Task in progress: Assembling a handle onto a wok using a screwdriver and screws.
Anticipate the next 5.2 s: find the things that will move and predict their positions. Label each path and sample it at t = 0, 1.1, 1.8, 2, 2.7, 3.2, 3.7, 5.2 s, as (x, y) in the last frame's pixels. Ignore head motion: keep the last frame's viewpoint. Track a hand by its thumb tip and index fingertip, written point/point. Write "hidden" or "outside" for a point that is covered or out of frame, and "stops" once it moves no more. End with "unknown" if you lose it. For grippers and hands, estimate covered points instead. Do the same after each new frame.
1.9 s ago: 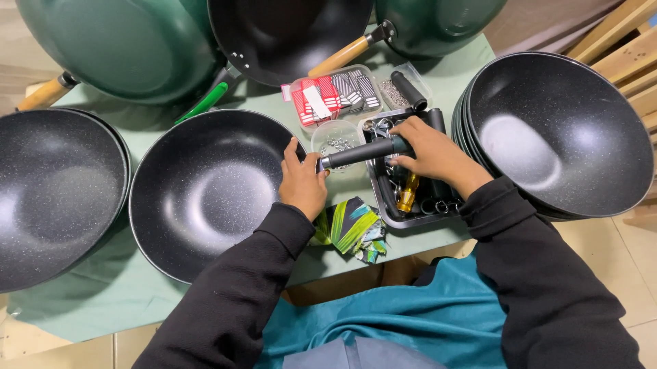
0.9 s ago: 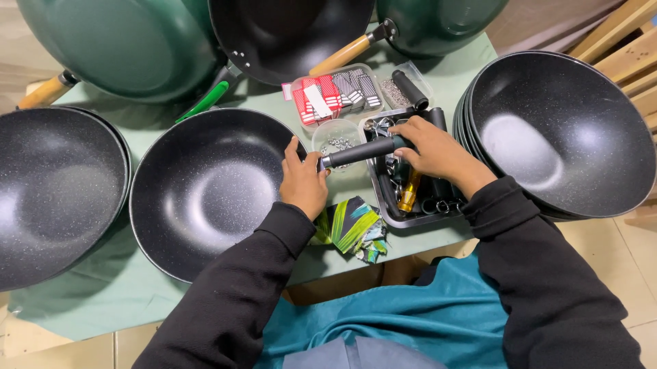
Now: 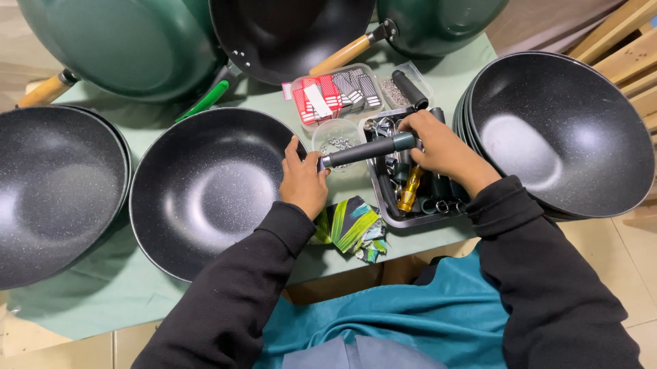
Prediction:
right hand: (412, 151)/(401, 129) (419, 136)/(412, 121) (419, 146)/(416, 126) (423, 144)/(415, 125) (421, 137)/(412, 134) (419, 133)/(412, 131) (420, 145)/(415, 132) (419, 147)/(417, 134)

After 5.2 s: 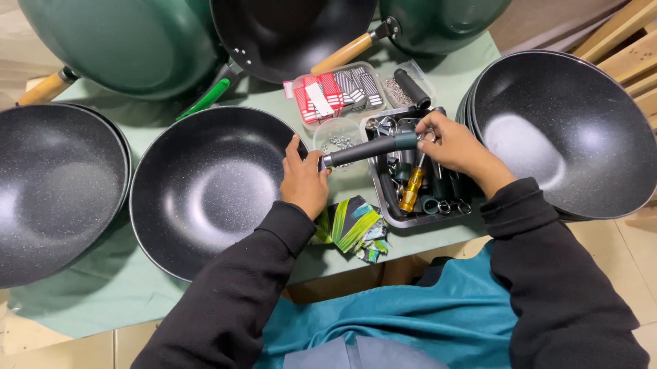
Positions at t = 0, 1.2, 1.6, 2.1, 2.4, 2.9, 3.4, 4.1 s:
right hand: (422, 146)/(420, 133) (424, 140)/(421, 133) (421, 135)/(418, 127) (426, 140)/(418, 131) (424, 134)/(418, 133) (424, 141)/(420, 124) (422, 143)/(419, 122) (422, 131)/(420, 134)

